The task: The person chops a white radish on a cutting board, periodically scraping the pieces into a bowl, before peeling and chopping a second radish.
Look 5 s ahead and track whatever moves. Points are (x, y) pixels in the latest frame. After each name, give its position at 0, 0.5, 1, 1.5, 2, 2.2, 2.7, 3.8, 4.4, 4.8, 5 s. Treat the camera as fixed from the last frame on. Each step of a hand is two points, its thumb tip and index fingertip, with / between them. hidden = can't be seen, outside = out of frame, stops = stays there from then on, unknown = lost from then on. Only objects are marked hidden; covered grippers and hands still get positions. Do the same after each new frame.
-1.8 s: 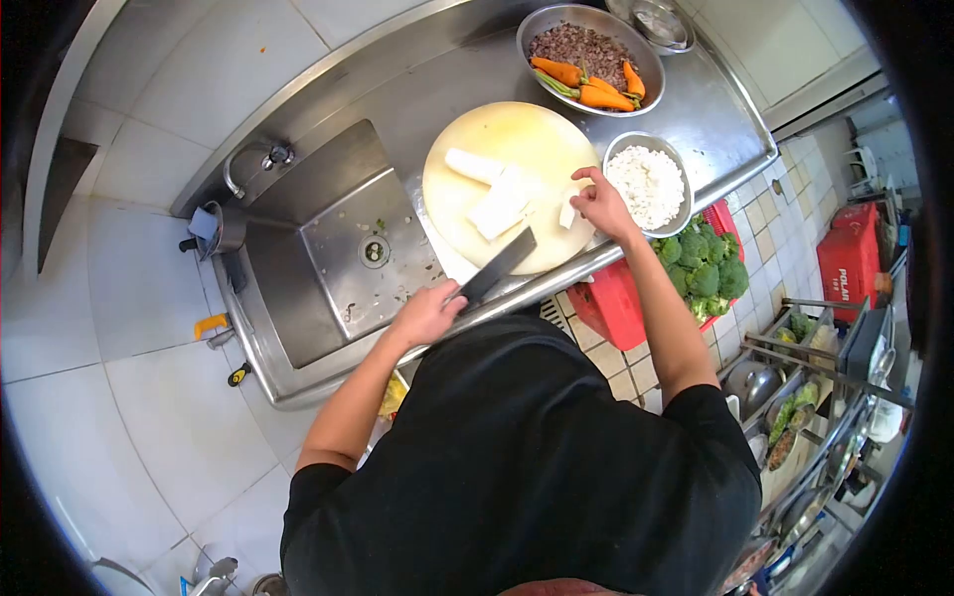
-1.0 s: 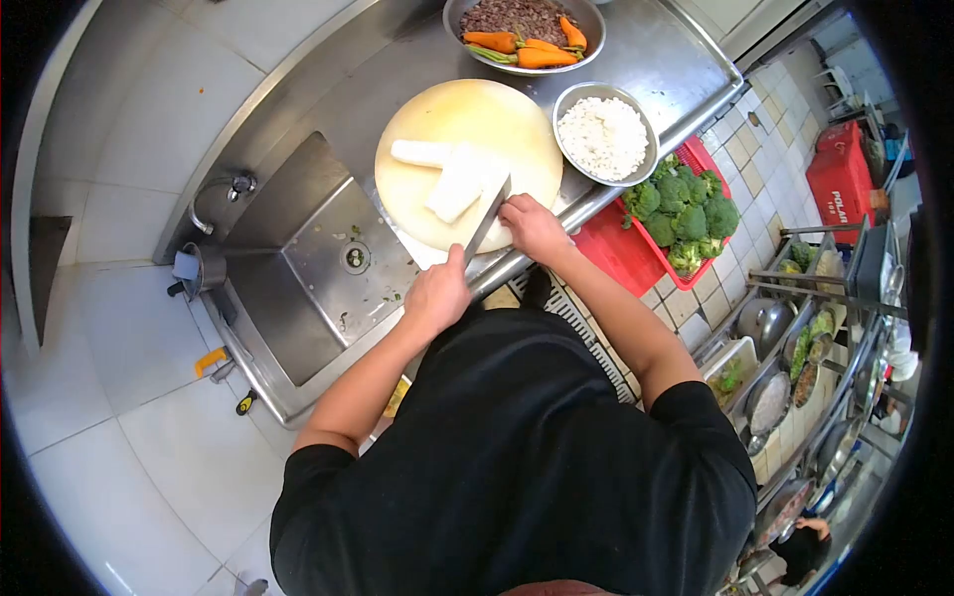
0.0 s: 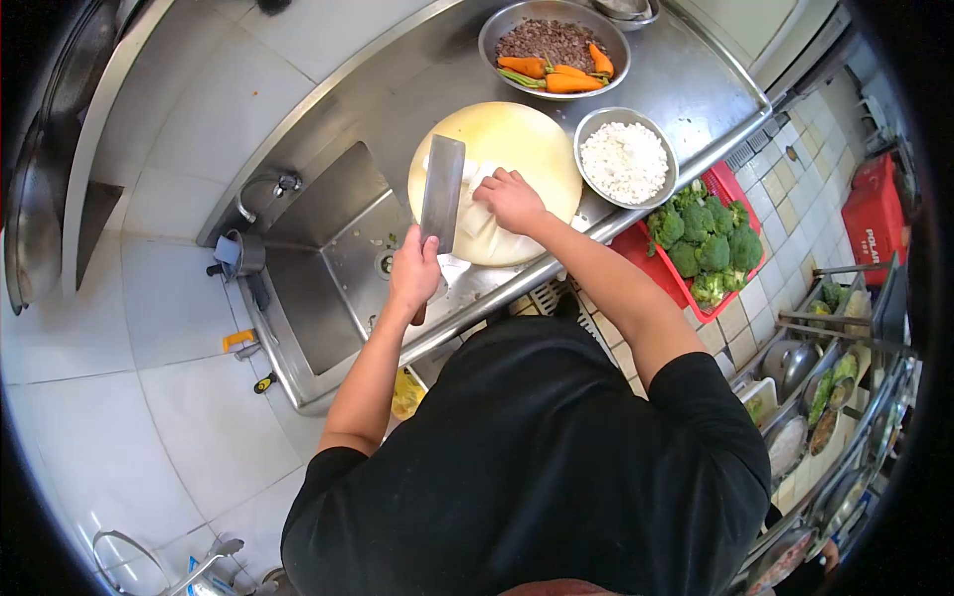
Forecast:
steel cleaver: (440, 203) (431, 213) (438, 218) (438, 225) (491, 231) (497, 234) (493, 230) (499, 238) (502, 227) (495, 240) (506, 225)
left hand: (435, 236)/(426, 233) (424, 247)/(416, 242) (428, 252)/(421, 248) (432, 258)/(428, 254) (471, 258)/(464, 253) (477, 271)/(469, 261) (472, 260)/(465, 251) (474, 273)/(468, 265) (478, 263)/(470, 258) (474, 276)/(466, 268) (487, 262)/(480, 250)
right hand: (496, 207)/(481, 200) (494, 216)/(486, 211) (502, 212)/(489, 211) (514, 189)/(516, 184) (533, 245)/(527, 242) (527, 246)/(520, 231) (543, 223)/(535, 221) (524, 241)/(523, 233) stops

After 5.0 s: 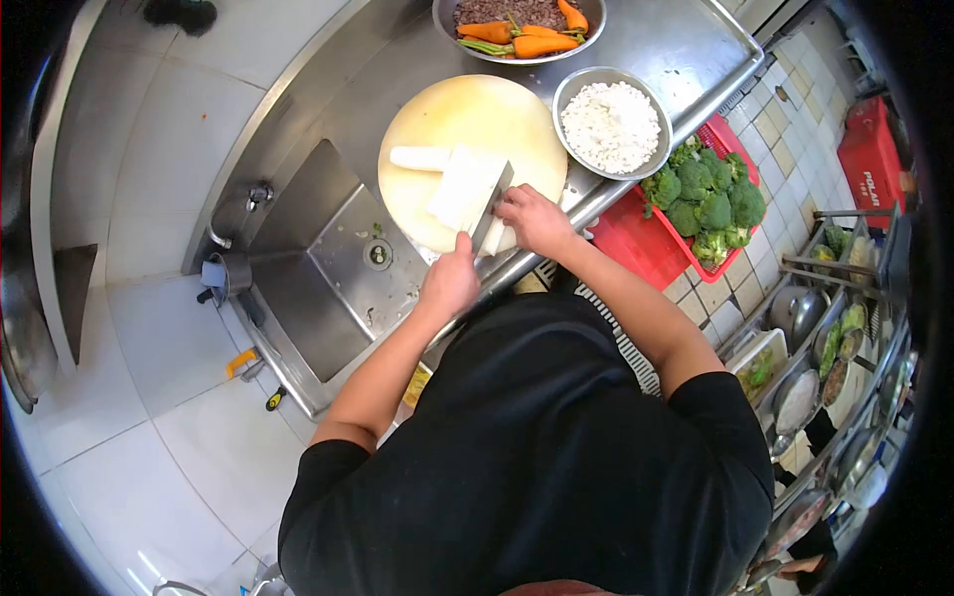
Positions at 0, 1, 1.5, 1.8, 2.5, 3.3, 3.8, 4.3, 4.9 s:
steel cleaver: (487, 215) (483, 200) (466, 225) (489, 243) (474, 269) (498, 239) (479, 221) (480, 227) (487, 217)
left hand: (473, 258)/(464, 246) (470, 238)/(458, 231) (452, 266)/(446, 251) (475, 285)/(474, 262) (439, 311)/(441, 292) (476, 271)/(473, 255) (464, 258)/(456, 245) (462, 273)/(454, 259) (468, 263)/(460, 256)
right hand: (509, 223)/(505, 216) (514, 220)/(512, 216) (512, 150)/(509, 140) (495, 219)/(498, 206) (464, 210)/(444, 206) (459, 143)/(457, 125) (504, 261)/(506, 204) (498, 244)/(509, 193) (510, 229)/(510, 213)

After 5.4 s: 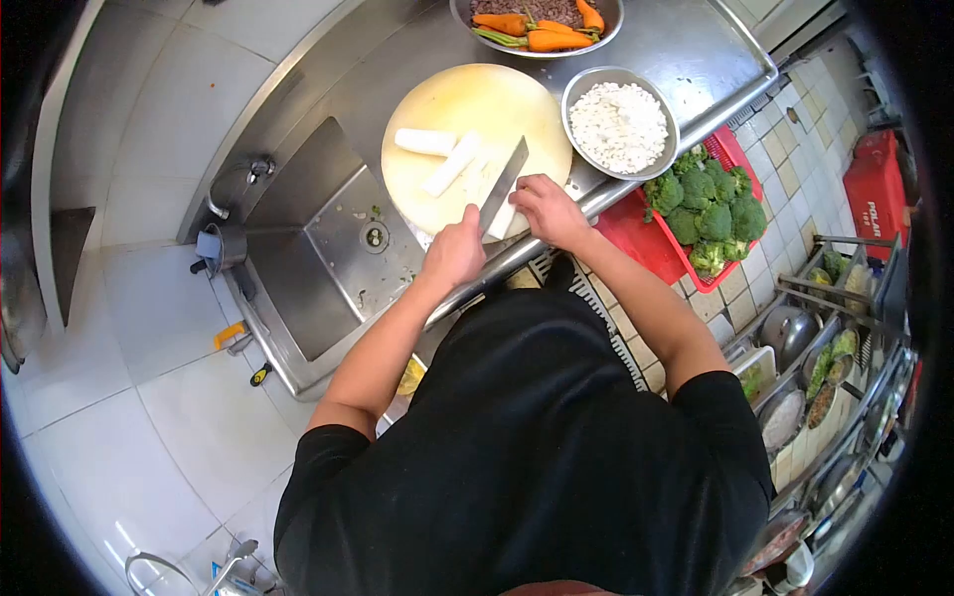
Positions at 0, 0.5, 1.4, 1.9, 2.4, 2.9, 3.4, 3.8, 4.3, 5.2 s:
steel cleaver: (499, 191) (504, 191) (509, 193) (482, 211) (480, 231) (498, 236) (482, 208) (475, 197) (478, 201) (482, 217)
white radish slab: (450, 165) (450, 165) (450, 165) (450, 165) (450, 165) (454, 183) (495, 130) (514, 156) (517, 198) (507, 216)
left hand: (478, 232)/(469, 220) (483, 235)/(473, 224) (493, 239)/(481, 228) (466, 249)/(460, 230) (460, 273)/(458, 250) (476, 267)/(478, 249) (464, 238)/(462, 221) (459, 229)/(454, 219) (454, 244)/(448, 230) (460, 260)/(452, 251)
right hand: (521, 209)/(513, 201) (526, 206)/(518, 200) (524, 211)/(520, 204) (501, 184)/(502, 175) (485, 190)/(484, 183) (453, 190)/(444, 181) (464, 128)/(465, 110) (497, 174)/(494, 150) (535, 199)/(519, 182) (515, 223)/(517, 199)

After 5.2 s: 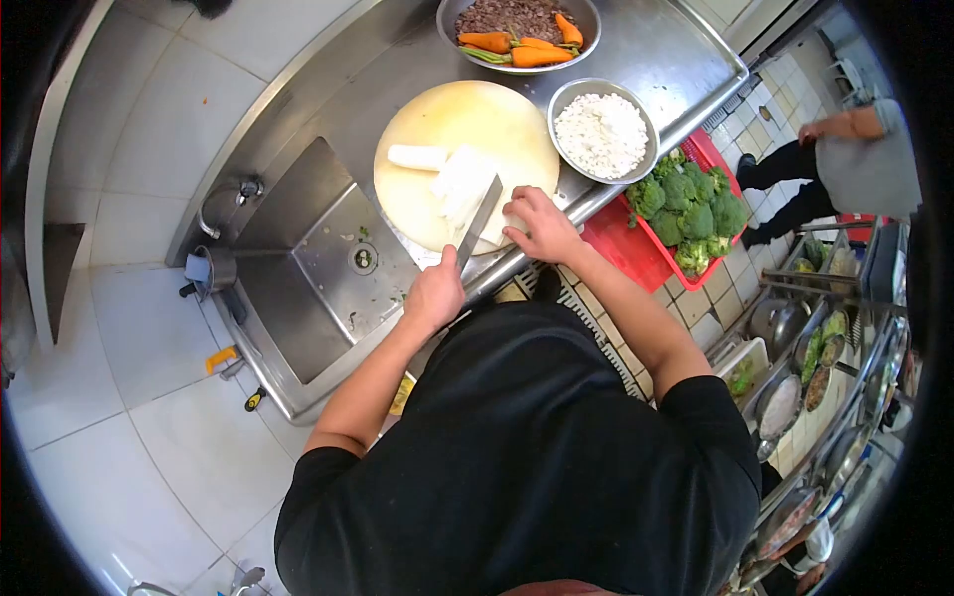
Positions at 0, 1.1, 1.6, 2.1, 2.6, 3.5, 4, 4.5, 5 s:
steel cleaver: (477, 226) (497, 206) (495, 217) (505, 205) (496, 224) (477, 203) (471, 221) (488, 223) (459, 210)
left hand: (458, 270)/(448, 262) (476, 253)/(467, 240) (479, 263)/(468, 253) (489, 249)/(479, 238) (479, 270)/(469, 261) (462, 241)/(451, 232) (448, 269)/(443, 252) (466, 258)/(464, 244) (442, 241)/(436, 227)
right hand: (509, 232)/(509, 208) (517, 219)/(511, 213) (520, 218)/(513, 212) (516, 229)/(513, 224) (516, 230)/(511, 225) (498, 213)/(497, 206) (498, 156)/(498, 150) (480, 157)/(470, 154) (512, 198)/(497, 197)

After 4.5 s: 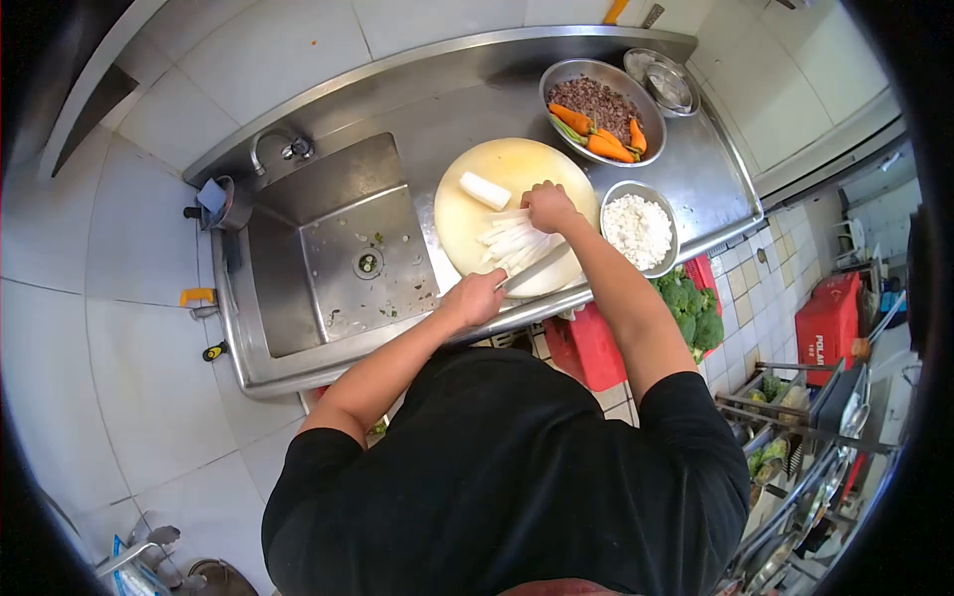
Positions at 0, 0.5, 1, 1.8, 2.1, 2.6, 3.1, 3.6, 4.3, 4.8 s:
steel cleaver: (531, 270) (507, 250) (519, 255) (534, 254) (533, 259) (506, 270) (488, 293) (399, 278) (432, 230) (463, 221)
peeled white radish chunk: (484, 189) (484, 189) (484, 189) (484, 189) (484, 189) (484, 189) (485, 190) (508, 175) stops
left hand: (502, 293)/(502, 281) (484, 271)/(480, 257) (492, 285)/(488, 272) (508, 284)/(501, 270) (510, 289)/(503, 277) (478, 308)/(495, 281) (444, 318)/(458, 295) (383, 303)/(384, 289) (401, 263)/(403, 253) (435, 264)/(440, 249)
right hand: (537, 213)/(527, 208) (554, 257)/(542, 252) (535, 271)/(535, 263) (543, 270)/(540, 266) (544, 271)/(540, 267) (539, 259)/(546, 252) (503, 212)/(509, 184) (522, 256)/(488, 197) (492, 257)/(519, 221) (497, 229)/(522, 201)

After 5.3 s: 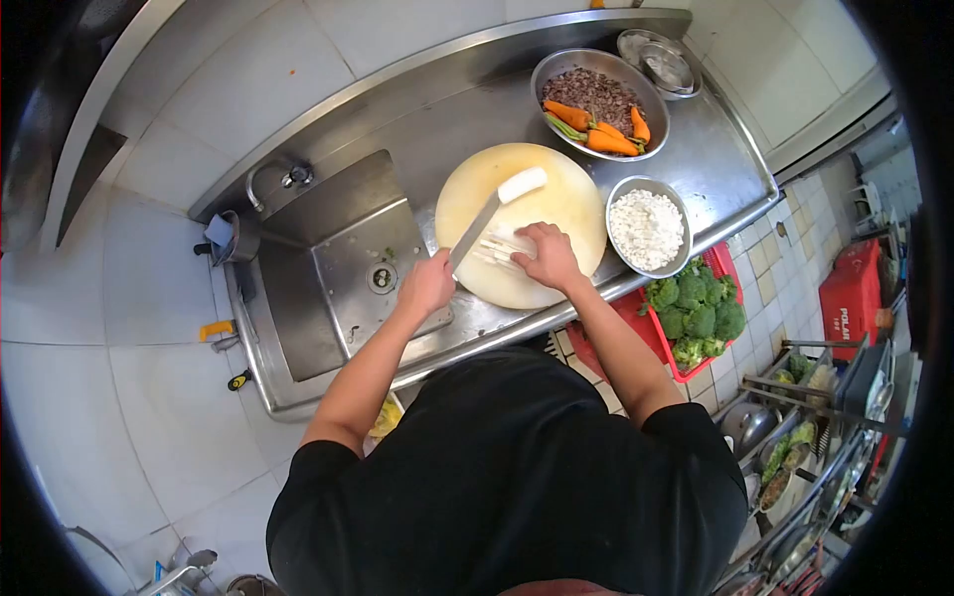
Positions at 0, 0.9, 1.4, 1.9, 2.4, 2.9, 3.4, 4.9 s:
steel cleaver: (470, 237) (482, 247) (469, 237) (468, 238) (464, 241) (466, 235) (463, 228) (489, 250)
peeled white radish chunk: (522, 185) (522, 185) (541, 206) (558, 153) stops
left hand: (449, 265)/(448, 258) (460, 293)/(459, 276) (443, 287)/(445, 265) (443, 286)/(445, 266) (444, 278)/(441, 258) (443, 265)/(440, 249) (441, 263)/(439, 243) (467, 290)/(464, 276)
right hand: (514, 257)/(520, 236) (510, 252)/(543, 225) (553, 219)/(543, 195) (545, 169)/(564, 147) (523, 238)/(549, 202) (499, 272)/(526, 223) (508, 280)/(541, 223) (513, 279)/(531, 238)

